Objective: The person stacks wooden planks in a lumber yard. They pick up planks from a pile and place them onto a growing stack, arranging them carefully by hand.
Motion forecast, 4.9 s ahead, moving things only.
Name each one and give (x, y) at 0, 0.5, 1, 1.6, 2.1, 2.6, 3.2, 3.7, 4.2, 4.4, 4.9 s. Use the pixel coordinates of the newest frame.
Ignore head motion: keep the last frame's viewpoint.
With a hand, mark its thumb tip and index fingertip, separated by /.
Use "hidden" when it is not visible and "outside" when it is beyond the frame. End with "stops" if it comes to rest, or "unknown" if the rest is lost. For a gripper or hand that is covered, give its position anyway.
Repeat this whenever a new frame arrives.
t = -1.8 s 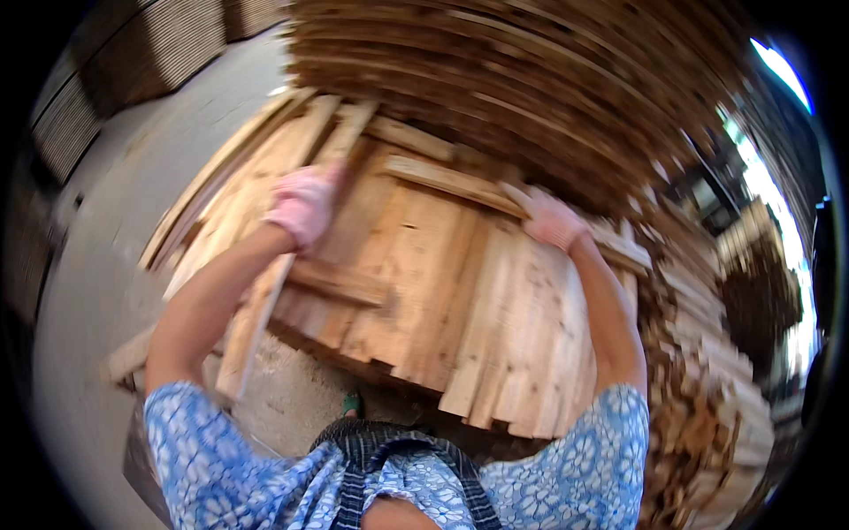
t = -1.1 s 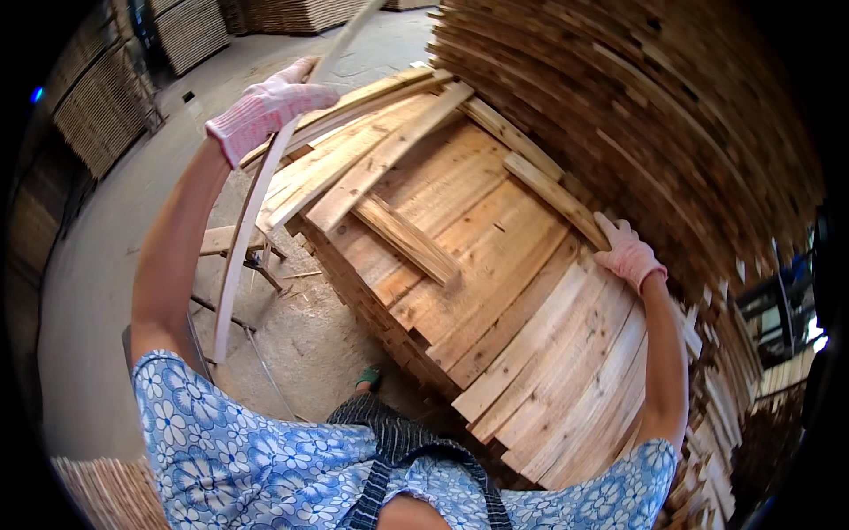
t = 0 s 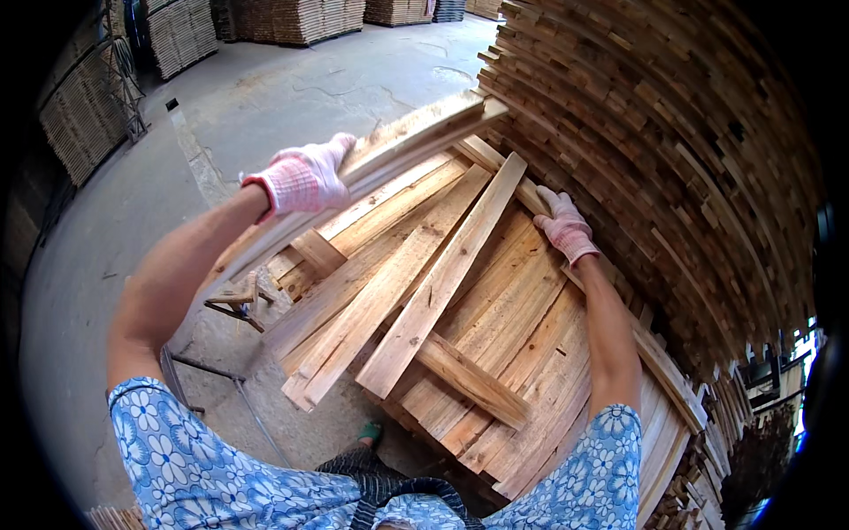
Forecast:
long thin wooden slat: (338, 183) (312, 195) (376, 287) (401, 256) (324, 214) (313, 212) (533, 168) (686, 370) (703, 511) (720, 503) (728, 498)
flat knotty wooden plank: (444, 272) (444, 272) (445, 284) (478, 258) (449, 294) (459, 289) stops
left hand: (337, 200)/(353, 149) (372, 179)/(365, 142) (444, 235)/(442, 209) (458, 207)/(459, 176) (376, 185)/(388, 148) (400, 167)/(405, 129) (567, 170)/(556, 156) (750, 372)/(764, 333) (725, 520)/(746, 495) (730, 513)/(753, 479) unknown
right hand: (538, 220)/(541, 188) (528, 213)/(539, 179) (457, 239)/(470, 204) (482, 207)/(512, 190) (459, 230)/(483, 200) (477, 237)/(502, 217) (510, 316)/(523, 290) unknown

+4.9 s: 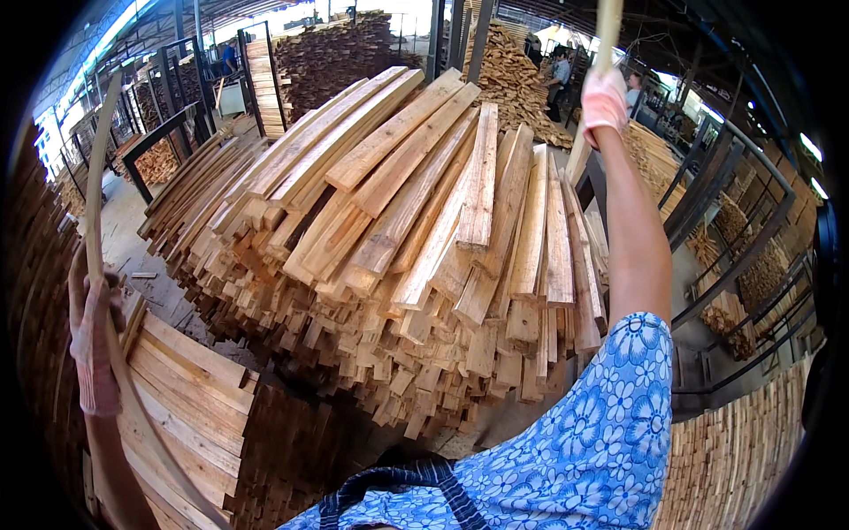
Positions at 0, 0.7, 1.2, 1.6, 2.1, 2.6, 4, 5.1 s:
long thin wooden slat: (103, 311) (139, 386) (145, 436) (150, 504) outside outside (280, 510) outside
pale narrow wooden slat: (600, 86) (108, 425) (116, 495) (126, 515) outside outside (251, 523) outside
left hand: (99, 276)/(86, 250) (52, 312)/(52, 302) (88, 420)/(106, 394) unknown
right hand: (588, 66)/(590, 72) (100, 416)/(90, 334) (148, 477)/(93, 411) (172, 422)/(155, 381) (242, 500)/(195, 474) (192, 399)/(179, 379) (176, 359)/(163, 342) (148, 351)/(134, 329)

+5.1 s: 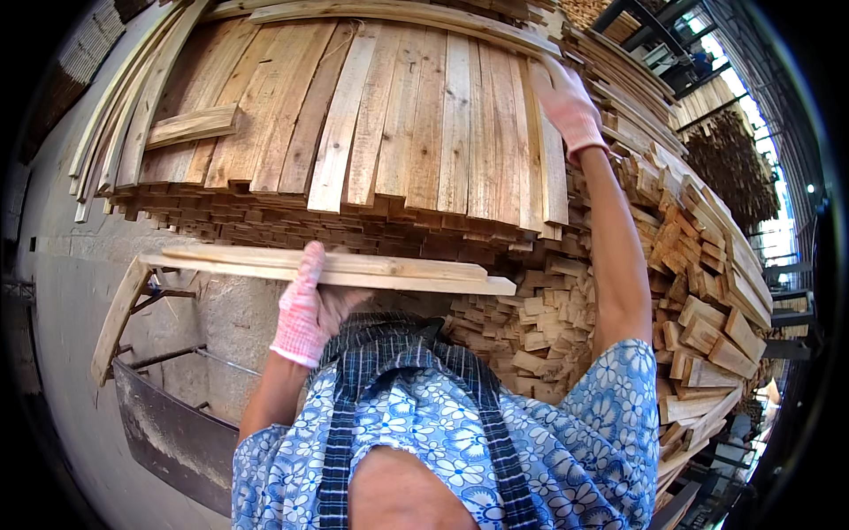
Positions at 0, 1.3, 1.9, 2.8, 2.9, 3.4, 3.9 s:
long thin wooden slat: (329, 277) (304, 177) (379, 175) (372, 172) stops
pale narrow wooden slat: (326, 261) (302, 170) (428, 172) (416, 167) stops
light wooden plank: hidden hidden hidden (130, 110) (130, 110) (130, 110) (164, 86)
light wooden plank: hidden hidden hidden (91, 124) (91, 124) (116, 110) (122, 106)
narrow wooden board: (550, 143) (541, 128) stops
left hand: (315, 246)/(336, 249) (381, 214)/(387, 194) (338, 188)/(365, 138) (184, 99)/(187, 63) (135, 107)/(133, 85) (141, 116)/(144, 87) (158, 85)/(163, 56)
right hand: (520, 81)/(532, 57) (419, 209)/(378, 162) (456, 201)/(432, 162) (552, 113)/(540, 100) (529, 83)/(528, 66) (180, 72)/(197, 72) (199, 45)/(223, 42)

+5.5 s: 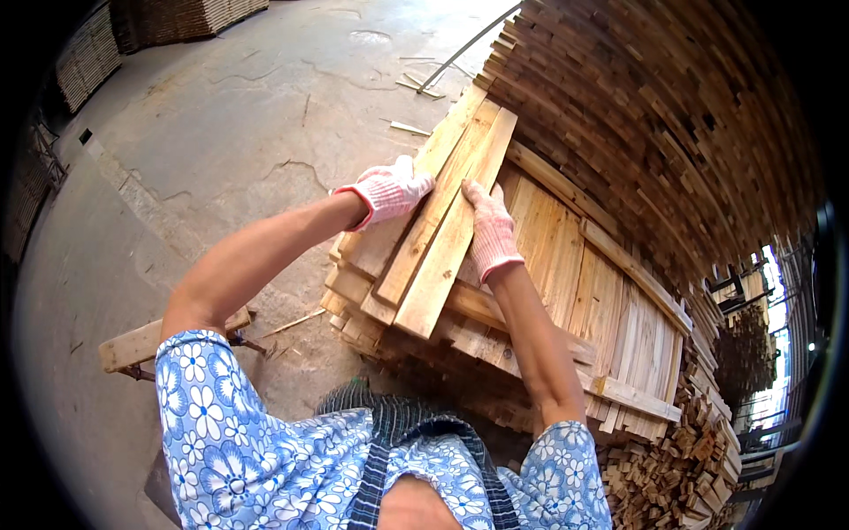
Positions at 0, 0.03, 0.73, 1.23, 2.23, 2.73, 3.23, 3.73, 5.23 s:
flat knotty wooden plank: (458, 223) (461, 225) (480, 238) (490, 228) stops
light wooden plank: (435, 205) (438, 206) (482, 223) stops
light wooden plank: (405, 205) (407, 206) (437, 191) hidden hidden hidden hidden hidden (443, 199)
bundle of wooden planks: hidden hidden (729, 432) (729, 432) (725, 482) (723, 485) (713, 476) (696, 489) (654, 364)
left hand: (431, 180)/(402, 167) (431, 179)/(403, 166) (426, 155)/(399, 128) (519, 226)/(558, 198) (716, 471)/(728, 451) (697, 468)/(714, 441) (715, 445)/(702, 448) (701, 455)/(686, 458) (599, 320)/(589, 295)
right hand: (462, 183)/(480, 183) (462, 183)/(480, 182) (473, 205)/(474, 199) (625, 339)/(640, 319) (698, 465)/(710, 458) (680, 458)/(694, 459) (693, 502)/(686, 478) (684, 516)/(682, 497) (678, 375)/(670, 368)

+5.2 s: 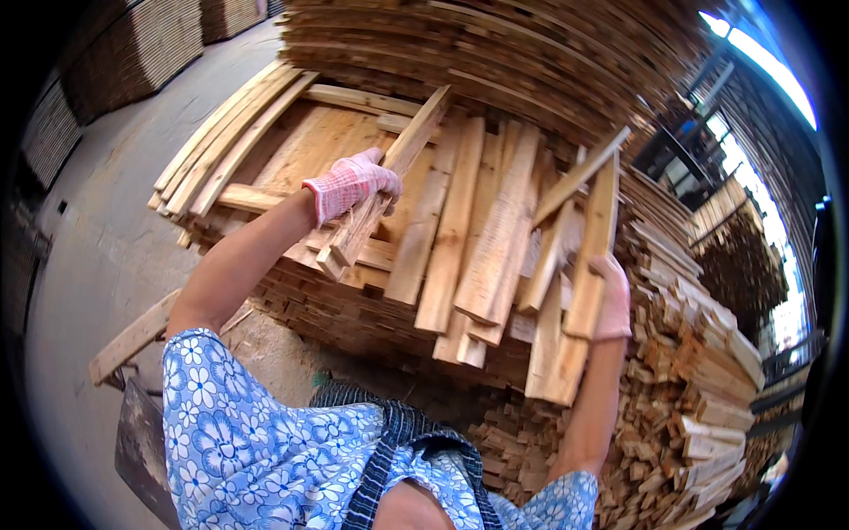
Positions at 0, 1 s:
bundle of wooden planks: (491, 225) (354, 178)
left hand: (393, 192)/(389, 176) (345, 159)/(332, 141)
right hand: (596, 261)/(585, 258) (386, 192)/(408, 172)

